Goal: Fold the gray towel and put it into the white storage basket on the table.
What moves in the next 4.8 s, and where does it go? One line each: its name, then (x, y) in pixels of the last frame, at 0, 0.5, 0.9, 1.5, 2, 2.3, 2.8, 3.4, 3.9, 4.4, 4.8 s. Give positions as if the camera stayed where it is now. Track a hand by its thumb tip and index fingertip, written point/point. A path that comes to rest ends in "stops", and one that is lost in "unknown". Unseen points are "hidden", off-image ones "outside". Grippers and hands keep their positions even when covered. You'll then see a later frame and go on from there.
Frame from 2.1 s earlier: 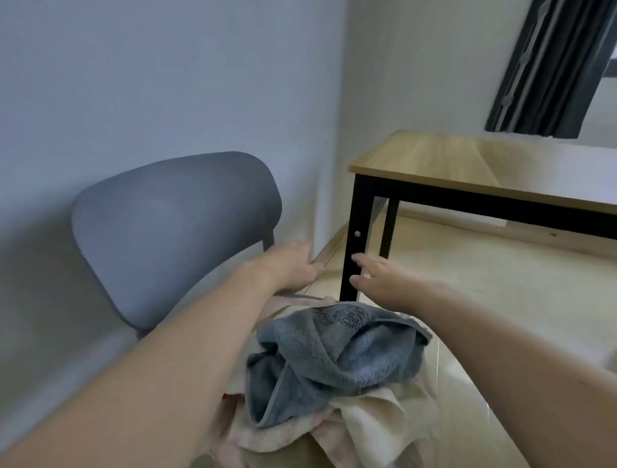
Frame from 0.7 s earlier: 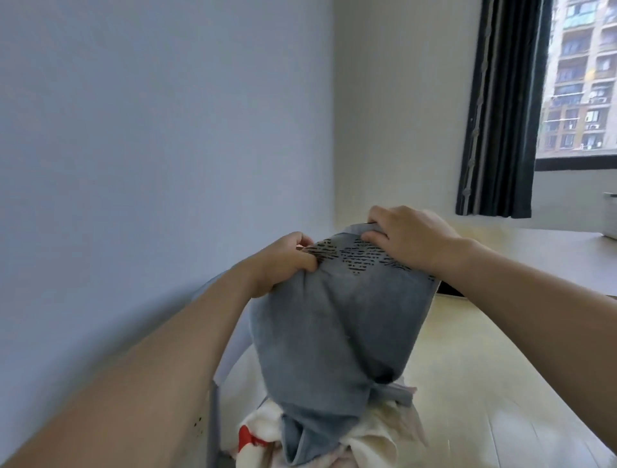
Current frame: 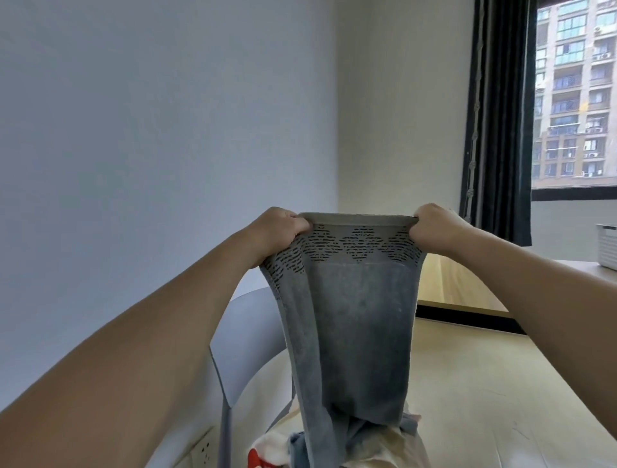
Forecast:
gray towel: (352, 343) (368, 331) (355, 323) (339, 315) (364, 313) (359, 303) (338, 246) (307, 170) (341, 203) (344, 207) (349, 350)
left hand: (313, 227)/(310, 237) (362, 169)/(368, 184) (327, 179)/(318, 205) (312, 170)/(321, 173) (346, 202)/(322, 220) (299, 179)/(286, 193) (246, 86)/(257, 96) outside (269, 12)/outside (280, 8)/outside (294, 173)/(302, 166)
right hand: (422, 232)/(421, 237) (402, 221)/(403, 235) (397, 198)/(382, 194) (352, 189)/(351, 199) (364, 184)/(353, 187) (366, 170)/(368, 174) (361, 50)/(358, 78) outside (374, 31)/(377, 20) (384, 12)/(391, 11) (399, 182)/(402, 185)

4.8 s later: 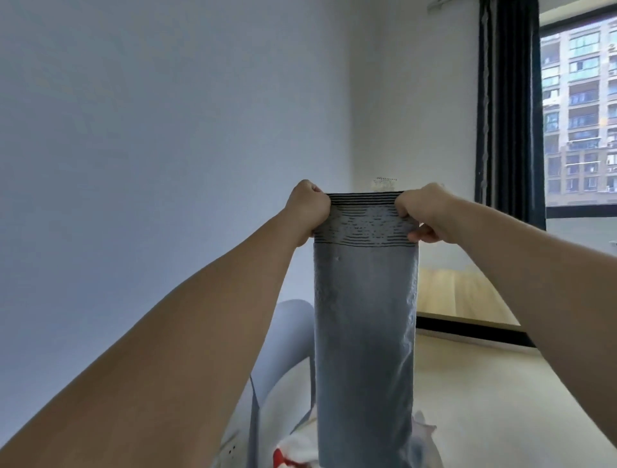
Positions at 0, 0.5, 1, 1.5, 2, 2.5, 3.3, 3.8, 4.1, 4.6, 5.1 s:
gray towel: (366, 347) outside outside outside outside outside outside outside outside stops
left hand: (320, 204)/(326, 198) (328, 384)/(332, 380) (338, 410)/(344, 409) (355, 432)/(360, 410) (363, 431)/(367, 429) (393, 437)/(394, 437) (388, 448)/(386, 445) outside (400, 457)/(395, 464) (394, 452)/(395, 455) (395, 449)/(387, 451)
right hand: (405, 211)/(407, 214) (400, 411)/(401, 415) (394, 425)/(395, 430) (375, 428)/(368, 420) (417, 453)/(422, 443) (422, 460)/(413, 444) (406, 441)/(403, 445) (423, 448)/(418, 450) (431, 446)/(427, 436) (424, 445)/(417, 429) (427, 449)/(426, 451)

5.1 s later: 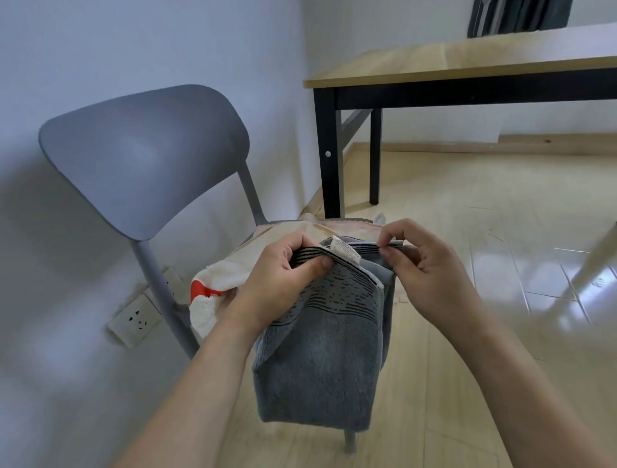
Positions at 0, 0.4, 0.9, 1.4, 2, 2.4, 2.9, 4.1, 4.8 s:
gray towel: (323, 338) (322, 341) (339, 346) (237, 256) (275, 237) (204, 77) (294, 307) (280, 256) (294, 301)
left hand: (334, 257)/(324, 260) (327, 244)/(327, 242) (326, 264)/(318, 264) (106, 66)/(134, 40) (128, 84)/(168, 95) outside/(103, 6) (244, 360)/(262, 363) (238, 224)/(240, 215) (257, 338)/(260, 329)
right hand: (382, 249)/(379, 252) (351, 294)/(354, 266) (370, 254)/(374, 257) (302, 40)/(292, 22) (321, 42)/(310, 55) outside (374, 337)/(363, 323) (310, 224)/(297, 221) (336, 334)/(343, 325)

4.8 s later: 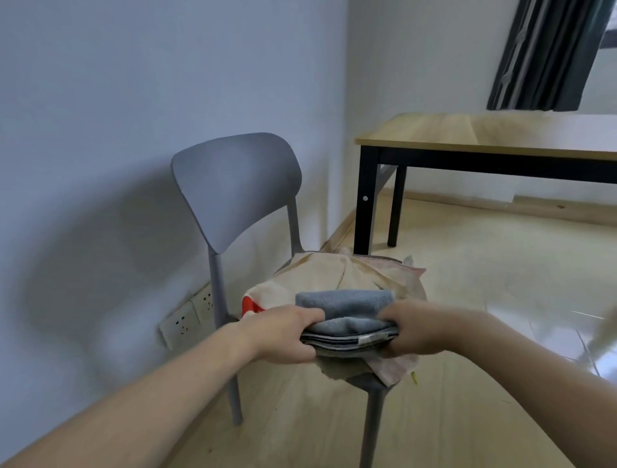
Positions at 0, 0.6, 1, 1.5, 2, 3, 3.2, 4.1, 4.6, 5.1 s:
gray towel: (347, 320) (346, 308) (345, 304) (367, 257) (362, 251) outside outside outside outside outside
left hand: (314, 348)/(317, 341) (326, 281)/(310, 286) (321, 277)/(309, 280) (340, 226)/(342, 244) (337, 229)/(330, 245) outside outside outside outside outside
right hand: (381, 353)/(387, 346) (354, 292)/(372, 297) (350, 281)/(360, 289) (380, 212)/(376, 225) (382, 230)/(389, 247) outside outside outside outside outside

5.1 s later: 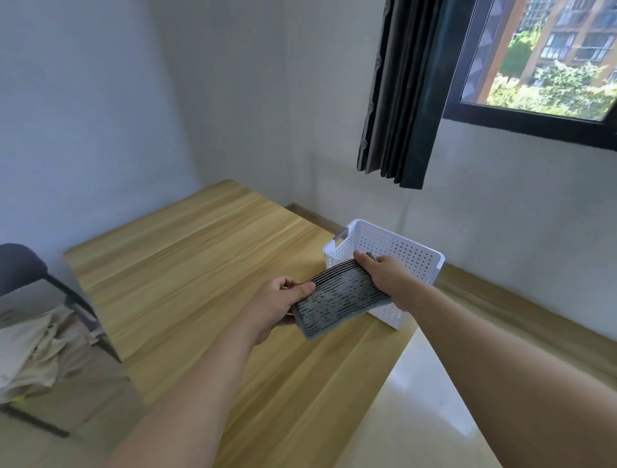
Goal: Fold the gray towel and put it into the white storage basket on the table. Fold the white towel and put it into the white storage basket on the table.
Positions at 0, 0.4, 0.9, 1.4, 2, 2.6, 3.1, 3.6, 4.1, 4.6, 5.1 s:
gray towel: (339, 295) (404, 248) (407, 266) (401, 297) (399, 299) (406, 280) (406, 280) (406, 280) hidden hidden hidden
left hand: (315, 285)/(307, 290) (382, 249)/(371, 250) (382, 261)/(387, 262) (396, 293)/(382, 294) (392, 291)/(381, 293) (348, 235)/(341, 230) (234, 248)/(223, 238) (41, 297)/(47, 277) outside outside outside
right hand: (354, 249)/(357, 275) (401, 219)/(405, 237) (397, 245)/(401, 254) (401, 274)/(398, 277) (404, 278)/(398, 276) (379, 230)/(377, 233) (290, 237)/(288, 231) (125, 293)/(136, 267) outside outside outside

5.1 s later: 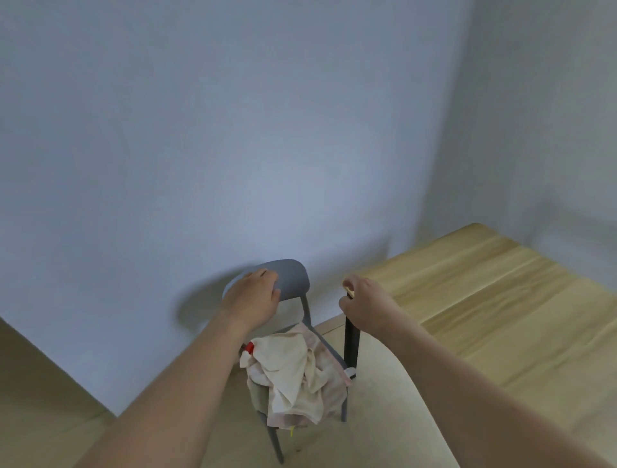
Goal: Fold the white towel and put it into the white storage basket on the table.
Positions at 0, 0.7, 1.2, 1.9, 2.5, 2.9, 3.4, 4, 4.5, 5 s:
white towel with red stripe: (289, 371) (289, 371) (286, 362) (287, 370) (278, 364) (261, 367) (220, 370) (249, 382) (255, 395) (262, 396)
left hand: (275, 284)/(273, 278) (249, 267)/(249, 271) (277, 330)/(278, 330) (275, 335)/(278, 337) (286, 329)/(285, 331) (251, 320)/(244, 327) (239, 308)/(230, 314) (239, 343)/(240, 345) (262, 376)/(260, 377) (253, 373)/(252, 375)
right hand: (344, 295)/(345, 278) (290, 284)/(294, 277) (299, 329)/(299, 321) (298, 346)/(301, 342) (308, 323)/(305, 322) (282, 349)/(292, 344) (256, 331)/(257, 317) (284, 380)/(283, 374) (270, 378)/(274, 372) (297, 385)/(294, 385)

